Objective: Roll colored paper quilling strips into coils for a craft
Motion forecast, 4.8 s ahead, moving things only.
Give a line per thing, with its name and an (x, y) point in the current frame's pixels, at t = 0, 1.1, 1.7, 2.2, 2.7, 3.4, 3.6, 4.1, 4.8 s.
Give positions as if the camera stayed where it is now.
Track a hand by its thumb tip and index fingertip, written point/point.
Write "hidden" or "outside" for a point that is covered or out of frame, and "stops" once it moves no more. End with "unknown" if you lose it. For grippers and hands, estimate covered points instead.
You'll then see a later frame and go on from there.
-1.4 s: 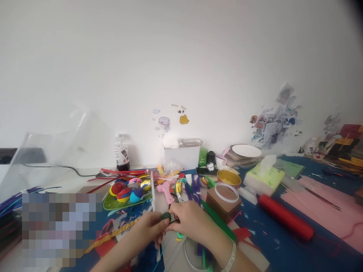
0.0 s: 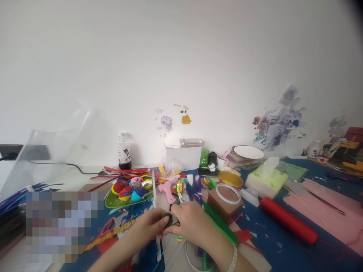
left hand: (174, 217)/(168, 228) (173, 217)/(166, 229) (173, 217)/(167, 229) (174, 219)/(168, 230) (174, 225)/(169, 235) (172, 215)/(163, 230) (172, 218)/(163, 231) (173, 221)/(167, 231) (172, 226)/(168, 238)
right hand: (165, 234)/(174, 217) (170, 225)/(169, 210) (168, 232)/(164, 215) (166, 234)/(163, 216) (165, 239)/(160, 221) (167, 230)/(171, 214) (168, 229)/(167, 217) (168, 232)/(168, 218) (168, 241)/(167, 223)

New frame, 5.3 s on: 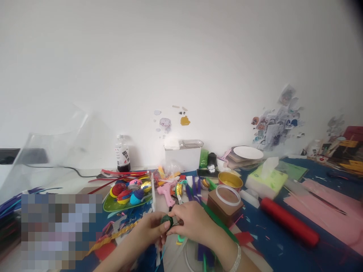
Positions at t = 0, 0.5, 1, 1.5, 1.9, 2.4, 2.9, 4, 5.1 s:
green quilled paper coil: (167, 221) (166, 224) (161, 218) (161, 222) (162, 221) (166, 206) (162, 213) hidden hidden
white double-sided tape roll: (229, 195) (229, 195) (229, 195) (229, 195) (229, 195) (229, 195) (229, 195) (229, 195) (167, 201)
left hand: (175, 221)/(171, 231) (174, 227)/(169, 234) (171, 220)/(166, 226) (166, 225)/(163, 230) (162, 224)/(165, 208) (166, 218)/(165, 200) (167, 217)/(169, 212) (168, 217)/(169, 225) unknown
right hand: (167, 234)/(169, 218) (173, 226)/(172, 222) (168, 218)/(162, 209) (165, 223)/(162, 226) (166, 223)/(162, 223) (167, 204)/(169, 205) (165, 212)/(164, 216) (161, 221)/(161, 219) (183, 199)/(176, 193)

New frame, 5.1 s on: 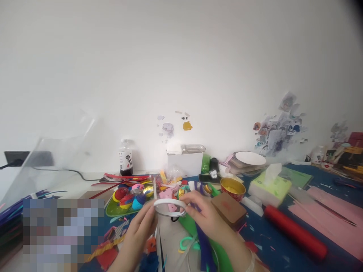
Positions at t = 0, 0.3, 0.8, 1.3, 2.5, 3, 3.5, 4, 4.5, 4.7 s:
white double-sided tape roll: (170, 207) (174, 206) (169, 206) (166, 207) (166, 205) (173, 212) (171, 217) (168, 226) stops
right hand: (186, 205)/(179, 199) (186, 197)/(181, 194) (175, 211)/(175, 205) (175, 213)/(172, 211) (176, 217)/(170, 224) (175, 233)/(161, 235) (180, 210)/(174, 206) (174, 223)/(166, 216) (166, 235)/(161, 230) (166, 239)/(160, 230)

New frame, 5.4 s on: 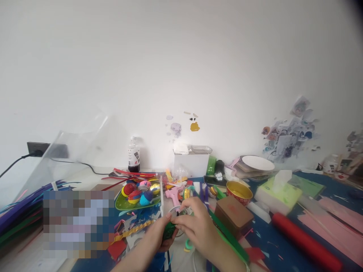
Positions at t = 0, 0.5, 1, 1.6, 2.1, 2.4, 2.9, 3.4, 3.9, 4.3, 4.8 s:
green quilled paper coil: (169, 230) (175, 220) (174, 218) (175, 218) (180, 216) (177, 217) (176, 216) (177, 216) (179, 217) (176, 216) (174, 220)
left hand: (173, 210)/(171, 233) (177, 220)/(180, 229) (174, 219)/(177, 212) (182, 234)/(177, 205) (178, 211)/(176, 226) (179, 212)/(178, 224) (176, 210)/(177, 224) (176, 214)/(181, 225) (179, 218)/(185, 218) (176, 212)/(181, 218) (176, 223)/(178, 222)
right hand: (179, 221)/(172, 222) (185, 215)/(175, 215) (177, 218)/(177, 222) (177, 220)/(179, 221) (175, 225)/(176, 217) (184, 211)/(180, 212) (184, 212)/(179, 205) (185, 214)/(176, 213) (180, 209)/(180, 217) (188, 214)/(185, 215) (183, 217)/(172, 216)

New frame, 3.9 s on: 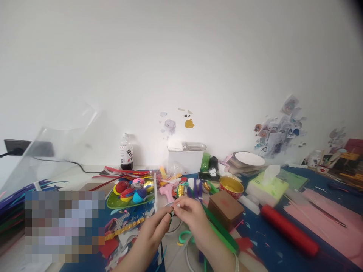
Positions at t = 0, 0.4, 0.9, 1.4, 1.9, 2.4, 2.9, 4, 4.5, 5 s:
green quilled paper coil: (172, 213) (170, 213) (167, 217) (168, 219) (171, 211) (169, 209) (168, 208) (168, 214) (165, 218) (162, 220)
left hand: (172, 215)/(178, 214) (169, 209)/(174, 215) (170, 219)/(171, 218) (170, 220)/(170, 224) (168, 213)/(171, 219) (165, 211)/(168, 219) (165, 205)/(166, 222) (167, 208)/(168, 224) (164, 213)/(168, 222) (165, 210)/(166, 226)
right hand: (173, 206)/(173, 213) (181, 210)/(178, 211) (176, 213)/(165, 212) (177, 215)/(165, 216) (194, 194)/(189, 199) (186, 195)/(181, 202) (178, 207)/(171, 203) (176, 211)/(169, 216) (172, 222)/(163, 216) (165, 223)/(158, 221)

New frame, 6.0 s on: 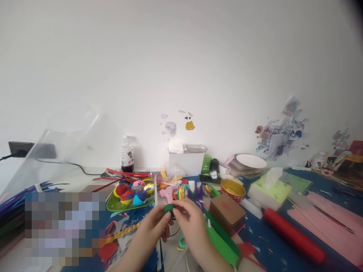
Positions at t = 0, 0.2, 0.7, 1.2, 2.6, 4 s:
green quilled paper coil: (169, 209) (168, 210) (169, 211) (170, 211) (169, 222) (169, 219)
white double-sided tape roll: (172, 225) (171, 225) (171, 225) (171, 224) (174, 217) (172, 227)
left hand: (172, 206)/(174, 211) (171, 214)/(173, 208) (169, 215)/(173, 209) (167, 216)/(172, 206) (165, 229)/(169, 212) (163, 227)/(169, 211)
right hand: (176, 210)/(171, 203) (175, 215)/(168, 207) (175, 214)/(168, 207) (176, 213)/(168, 206) (177, 225)/(168, 212) (177, 223)/(171, 208)

